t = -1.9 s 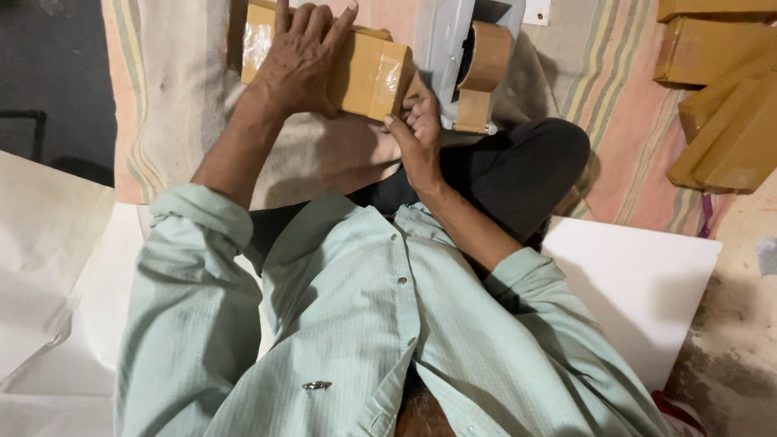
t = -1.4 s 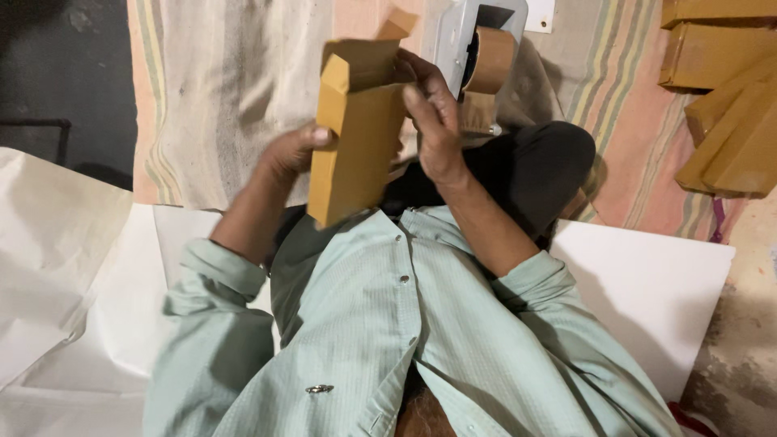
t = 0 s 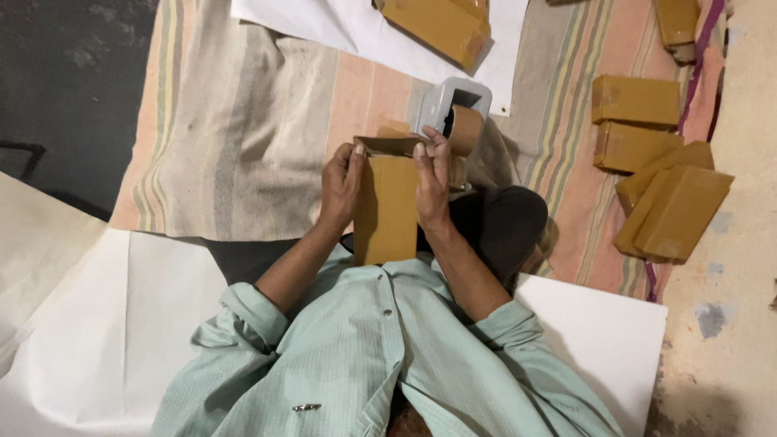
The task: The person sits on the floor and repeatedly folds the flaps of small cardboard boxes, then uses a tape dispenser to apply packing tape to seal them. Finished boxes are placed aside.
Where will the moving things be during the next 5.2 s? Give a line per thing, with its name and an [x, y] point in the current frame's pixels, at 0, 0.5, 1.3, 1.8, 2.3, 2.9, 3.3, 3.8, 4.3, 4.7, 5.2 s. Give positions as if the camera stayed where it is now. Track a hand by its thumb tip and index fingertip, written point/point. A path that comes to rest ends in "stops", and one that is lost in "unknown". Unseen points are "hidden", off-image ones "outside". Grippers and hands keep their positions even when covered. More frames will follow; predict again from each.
small brown cardboard box: [386, 204] [388, 203] [372, 211] [371, 212] [373, 209] [373, 208] [373, 207] [376, 210] [382, 186] [366, 212] [365, 212]
left hand: [359, 149]/[361, 162] [364, 148]/[371, 130] [360, 152]/[358, 158] [378, 178]/[358, 158] [378, 189]/[358, 157] [379, 189]/[359, 156] [379, 190]/[359, 156] [384, 180]/[364, 152] [403, 177]/[392, 142] [413, 214]/[430, 177] [406, 214]/[439, 162]
right hand: [420, 149]/[412, 140] [419, 149]/[401, 144] [398, 162]/[381, 155] [394, 166]/[384, 157] [381, 179]/[382, 156] [381, 179]/[382, 154] [386, 181]/[384, 154] [393, 160]/[387, 157] [472, 162]/[472, 159] [463, 156]/[464, 169] [469, 152]/[473, 168]

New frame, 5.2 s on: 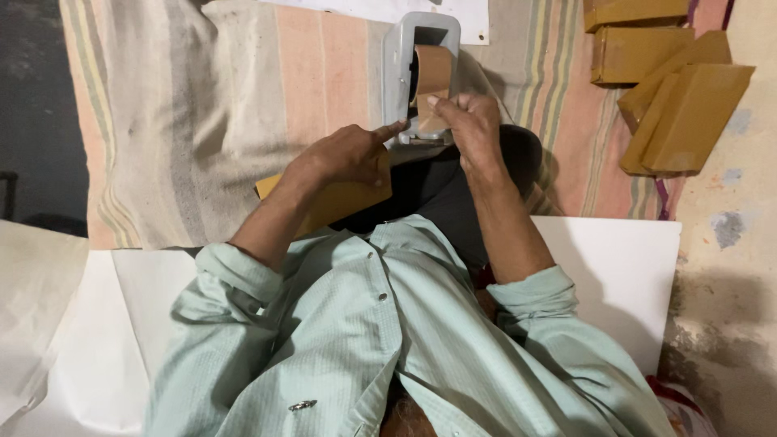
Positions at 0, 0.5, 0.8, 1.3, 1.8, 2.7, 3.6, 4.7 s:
small brown cardboard box: [330, 192] [330, 190] [327, 185] [337, 170] [330, 176] [333, 181] [338, 185] [339, 192]
strip of brown packing tape: [432, 113] [426, 165] [403, 181] [387, 172] [354, 181] [356, 189] [358, 192] [360, 201]
left hand: [376, 186]/[402, 121] [372, 181]/[406, 120] [370, 173]/[403, 118] [352, 157]/[336, 117] [338, 180]/[313, 156] [339, 188]/[306, 154] [348, 201]/[294, 161] [338, 224]/[343, 163]
right hand: [432, 103]/[440, 122] [430, 166]/[430, 177] [406, 182]/[412, 185] [395, 174]/[393, 186] [354, 161]/[361, 182] [354, 175]/[361, 188] [359, 177]/[371, 198] [362, 153]/[366, 178]

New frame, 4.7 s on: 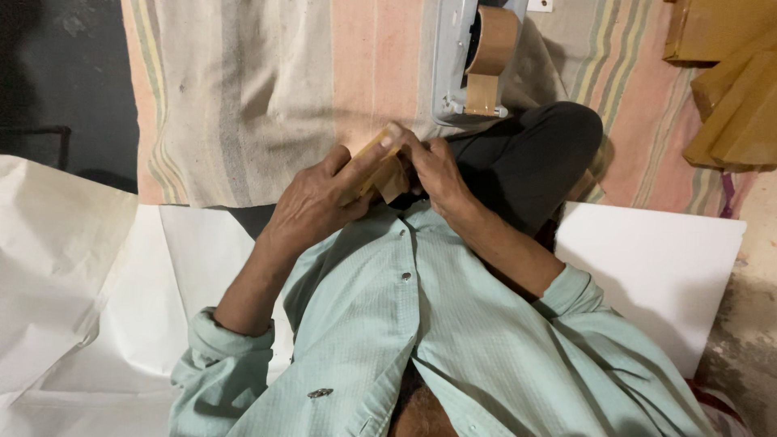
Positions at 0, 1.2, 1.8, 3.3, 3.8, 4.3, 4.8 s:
small brown cardboard box: [370, 168] [348, 168] [329, 86] [335, 65] [338, 69] [341, 79] [347, 71]
left hand: [367, 201]/[377, 136] [332, 174]/[332, 114] [284, 56]/[264, 72] [370, 106]/[291, 44] [368, 107]/[298, 44] [370, 120]/[316, 43] [389, 97]/[390, 39]
right hand: [398, 127]/[400, 155] [342, 149]/[349, 115] [383, 74]/[406, 41] [369, 61]/[386, 21] [367, 50]/[383, 6] [375, 64]/[395, 22] [400, 63]/[402, 32]

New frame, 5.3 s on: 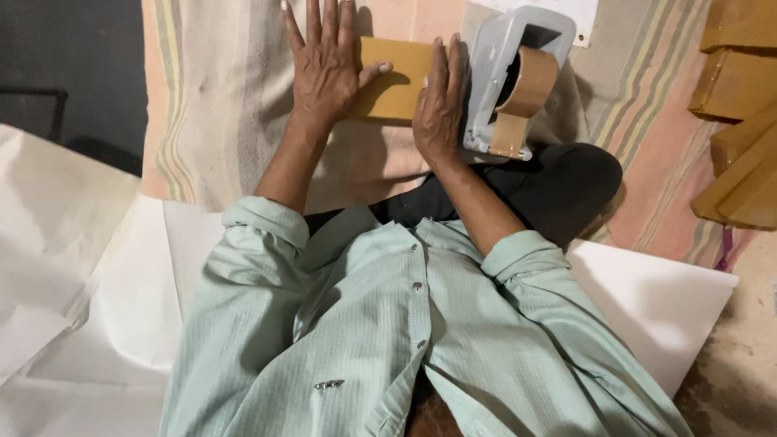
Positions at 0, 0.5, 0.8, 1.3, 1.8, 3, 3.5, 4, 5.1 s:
small brown cardboard box: [386, 80] [377, 82] [383, 79] [381, 85] [389, 81] [377, 74] [374, 70] [389, 70] [385, 75]
left hand: [392, 67]/[342, 1] [377, 142]/[325, 75] [389, 117]/[335, 35] [353, 131]/[358, 59] [343, 118]/[360, 54] [436, 92]/[424, 33] [367, 129]/[332, 18] [360, 116]/[376, 24] [362, 123]/[367, 35]
right hand: [433, 85]/[440, 42] [432, 86]/[438, 45] [432, 82]/[441, 41] [385, 139]/[425, 75] [403, 123]/[433, 59] [422, 73]/[440, 35] [372, 122]/[426, 40] [394, 120]/[420, 34] [395, 125]/[406, 38]

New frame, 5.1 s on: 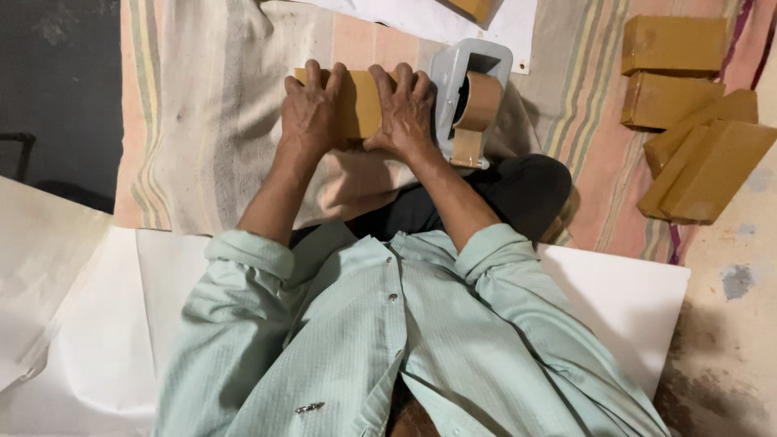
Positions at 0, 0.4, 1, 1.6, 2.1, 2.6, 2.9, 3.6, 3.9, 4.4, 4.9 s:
small brown cardboard box: [358, 104] [359, 107] [365, 142] [653, 29] outside outside stops
small brown cardboard box: [469, 8] [469, 8] [469, 8] [469, 8] [469, 8] [469, 8] outside outside outside outside [396, 31]
left hand: [339, 148]/[339, 69] [344, 159]/[336, 74] [342, 185]/[330, 100] [335, 179]/[323, 142] [334, 175]/[331, 150] [365, 114]/[351, 76] [365, 116]/[350, 74] [363, 117]/[346, 72] [361, 118]/[345, 72] [363, 118]/[347, 72] [326, 83]/[327, 63]
right hand: [370, 149]/[376, 71] [371, 151]/[374, 73] [397, 158]/[426, 116] [652, 36]/[629, 30] [455, 140]/[449, 147] outside outside/[485, 3] outside [448, 17]/outside outside [449, 126]/[424, 111]

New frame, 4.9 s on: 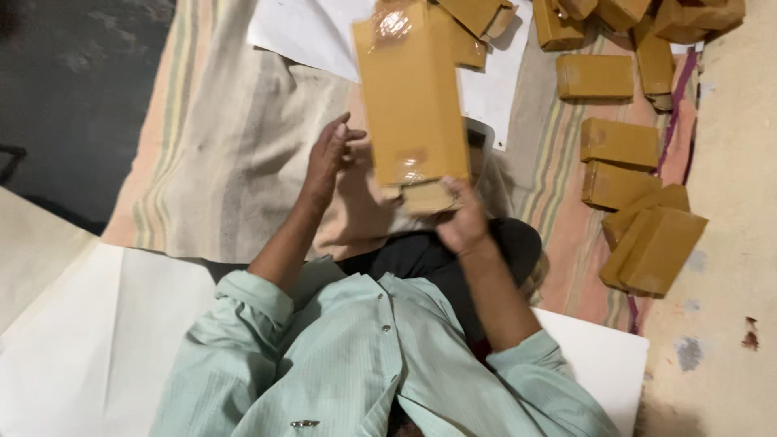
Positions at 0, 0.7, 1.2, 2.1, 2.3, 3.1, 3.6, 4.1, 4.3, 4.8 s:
small brown cardboard box: [410, 103] [357, 154] [346, 157] [357, 164] [361, 162] [357, 191] [363, 211] [366, 225] [366, 232] [371, 238]
left hand: [350, 134]/[350, 121] [350, 163]/[333, 141] [329, 149]/[305, 119] [353, 157]/[328, 121] [353, 152]/[329, 121] [351, 168]/[338, 154] [346, 165]/[346, 147] [339, 167]/[349, 166] [348, 161]/[346, 153] [378, 206]/[377, 184]
right hand: [450, 177]/[428, 165] [368, 211]/[396, 176] [375, 197]/[381, 163] [368, 192]/[392, 158] [371, 190]/[394, 157] [403, 181]/[388, 173] [390, 179]/[394, 151] [397, 175]/[393, 185] [395, 177]/[392, 185] [390, 193]/[394, 175]

